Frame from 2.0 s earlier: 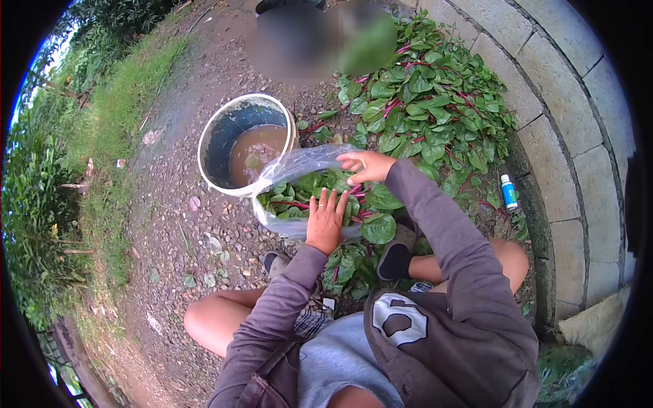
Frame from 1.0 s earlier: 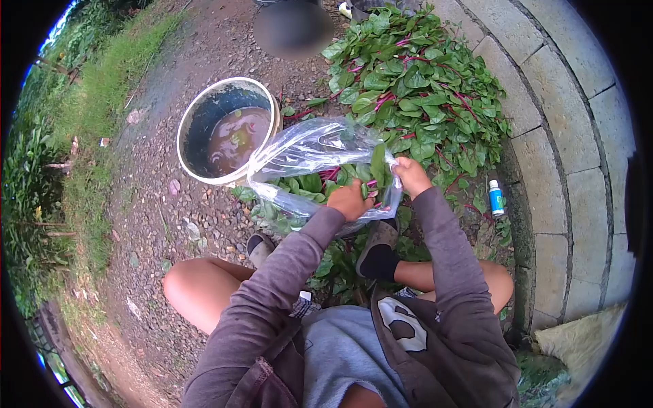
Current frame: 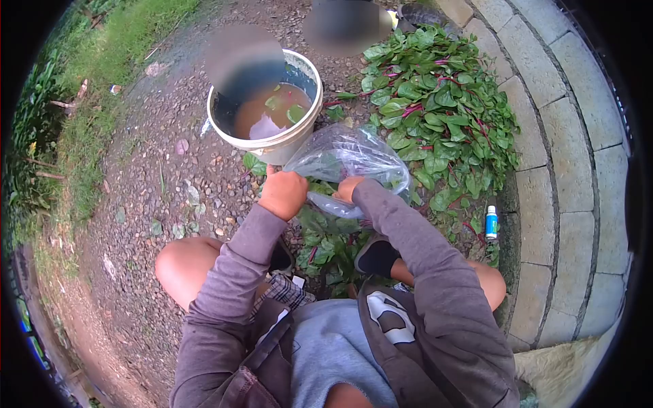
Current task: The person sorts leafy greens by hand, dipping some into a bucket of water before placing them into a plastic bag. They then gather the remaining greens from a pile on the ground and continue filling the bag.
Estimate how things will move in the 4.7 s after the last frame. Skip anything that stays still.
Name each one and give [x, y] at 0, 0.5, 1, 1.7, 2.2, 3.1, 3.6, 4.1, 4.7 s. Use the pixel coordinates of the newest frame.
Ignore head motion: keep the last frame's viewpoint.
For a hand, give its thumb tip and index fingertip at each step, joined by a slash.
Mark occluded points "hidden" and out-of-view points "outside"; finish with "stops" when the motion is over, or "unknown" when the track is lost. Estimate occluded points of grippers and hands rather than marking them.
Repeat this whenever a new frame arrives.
clear plastic bag: [345, 169] [373, 184] stops
bunch of red-stemmed greens: hidden hidden hidden [446, 112] [404, 89] [438, 103] [433, 102] [405, 117] [398, 123]
left hand: [299, 189]/[294, 190] [362, 182]/[359, 144] [438, 134]/[442, 122] [444, 119]/[444, 125] [411, 94]/[412, 95] [445, 113]/[446, 116] [430, 113]/[429, 118] [405, 121]/[408, 123] [397, 134]/[398, 131]
right hand: [334, 198]/[342, 192] [509, 127]/[504, 125] [478, 121]/[479, 118] [453, 105]/[450, 101] [451, 107]/[455, 108] [459, 134]/[461, 134] [441, 125]/[451, 119] [452, 142]/[455, 138] [420, 138]/[425, 126]

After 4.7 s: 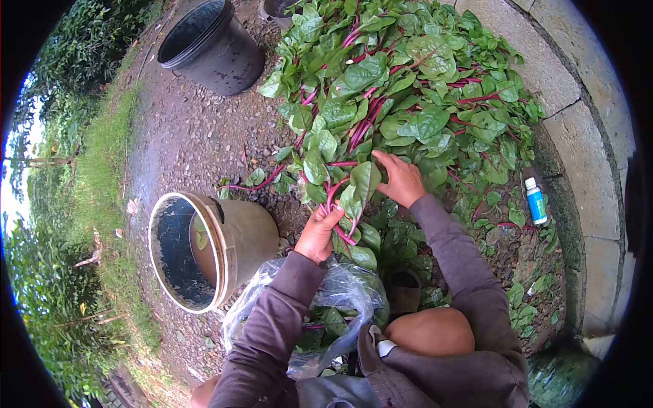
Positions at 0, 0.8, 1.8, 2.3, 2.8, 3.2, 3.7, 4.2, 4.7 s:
bunch of red-stemmed greens: [335, 189] [304, 190] [282, 199] [294, 194] [325, 198] [396, 205] [379, 230] [387, 230] [385, 227]
clump of red-stemmed greens: [367, 120] [367, 120] [354, 117] [387, 139] [452, 210] [450, 236] [441, 227] [448, 226] [447, 211]
left hand: [339, 209]/[342, 198] [321, 198]/[322, 192] [289, 213]/[291, 207] [297, 206]/[300, 199] [334, 209]/[328, 202] [414, 221]/[406, 212] [391, 239]/[389, 236] [405, 240]/[406, 240] [402, 242]/[394, 228]
right hand: [380, 182]/[379, 158] [315, 159]/[313, 161] [348, 96]/[354, 103] [390, 107]/[387, 106] [468, 235]/[460, 218] [489, 233]/[492, 230] [444, 247]/[449, 234] [457, 238]/[451, 230] [459, 221]/[462, 212]

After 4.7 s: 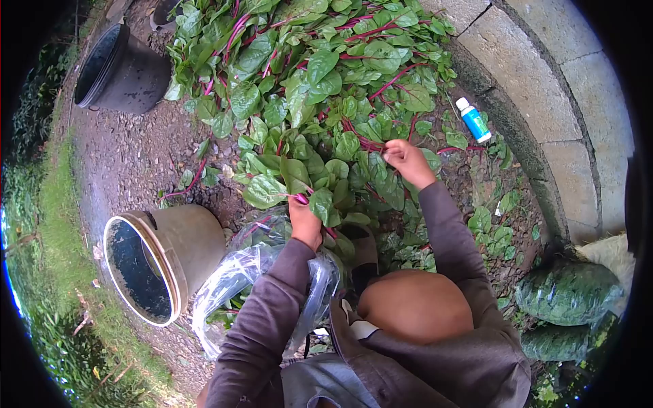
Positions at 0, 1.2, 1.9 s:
bunch of red-stemmed greens: [301, 184] [313, 171] [307, 177]
left hand: [323, 193]/[311, 182] [333, 189]/[326, 186] [325, 190]/[321, 188]
right hand: [384, 156]/[386, 147] [339, 183]/[342, 169] [372, 172]/[376, 165]

